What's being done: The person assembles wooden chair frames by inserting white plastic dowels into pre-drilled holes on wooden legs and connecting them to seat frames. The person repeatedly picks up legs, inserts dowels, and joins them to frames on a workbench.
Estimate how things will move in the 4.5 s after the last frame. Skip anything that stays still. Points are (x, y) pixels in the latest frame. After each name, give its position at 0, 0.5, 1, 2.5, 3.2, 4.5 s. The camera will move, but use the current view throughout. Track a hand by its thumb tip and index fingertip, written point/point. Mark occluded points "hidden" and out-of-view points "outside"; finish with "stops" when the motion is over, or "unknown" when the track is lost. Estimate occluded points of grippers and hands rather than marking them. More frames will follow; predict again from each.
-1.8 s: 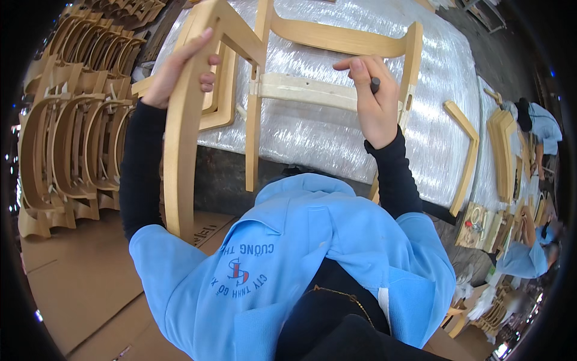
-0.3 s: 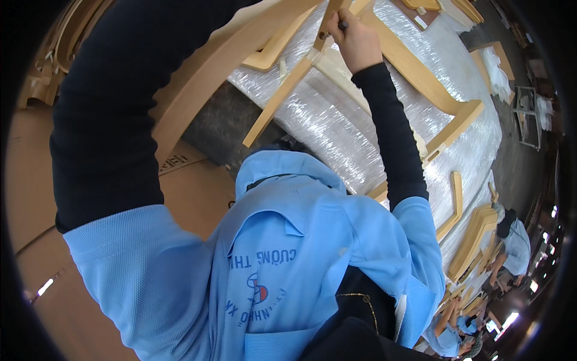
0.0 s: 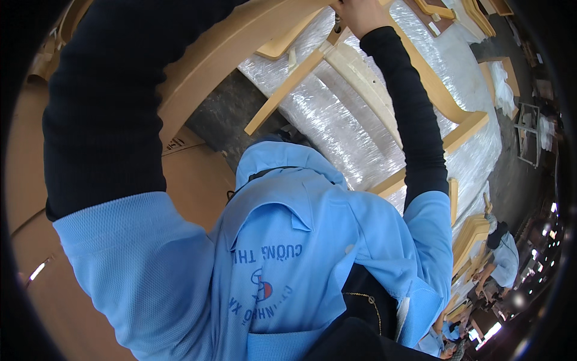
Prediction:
L-shaped wooden chair leg: (215, 59) (208, 63) outside (448, 240) (452, 232) (452, 232)
L-shaped wooden chair leg: (314, 20) (314, 20) (314, 20) hidden (294, 16) (353, 70)
slim dark hand tool: hidden hidden hidden hidden (407, 218) (471, 215)
left hand: outside outside outside (407, 54)/(404, 38) (289, 46)/(273, 29) (437, 110)/(485, 100)
right hand: (327, 1)/(337, 0) (325, 21)/(333, 13) (301, 51)/(312, 47) (425, 257)/(414, 262) (410, 211)/(409, 212) (433, 179)/(469, 172)

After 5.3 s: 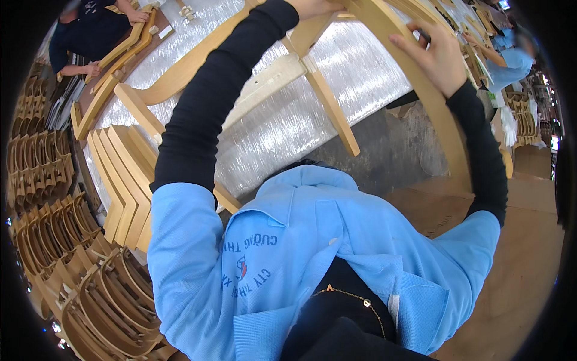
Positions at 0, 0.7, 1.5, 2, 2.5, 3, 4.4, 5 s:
L-shaped wooden chair leg: (401, 43) (441, 62) (432, 51) (416, 53) (403, 53) (431, 64) (392, 24) (392, 24)
slim dark hand tool: (423, 39) (410, 51) (398, 61) (323, 34) (325, 35) hidden (387, 73) (350, 82)
left hand: (338, 5)/outside outside outside outside (308, 0)/outside outside (194, 185)/(180, 195) (202, 184)/(192, 195)
right hand: (393, 37)/(408, 25) outside (422, 34)/(420, 39) (322, 23)/(321, 29) (338, 21)/(338, 23) (450, 135)/(457, 107) (379, 68)/(386, 67) (341, 82)/(344, 79)

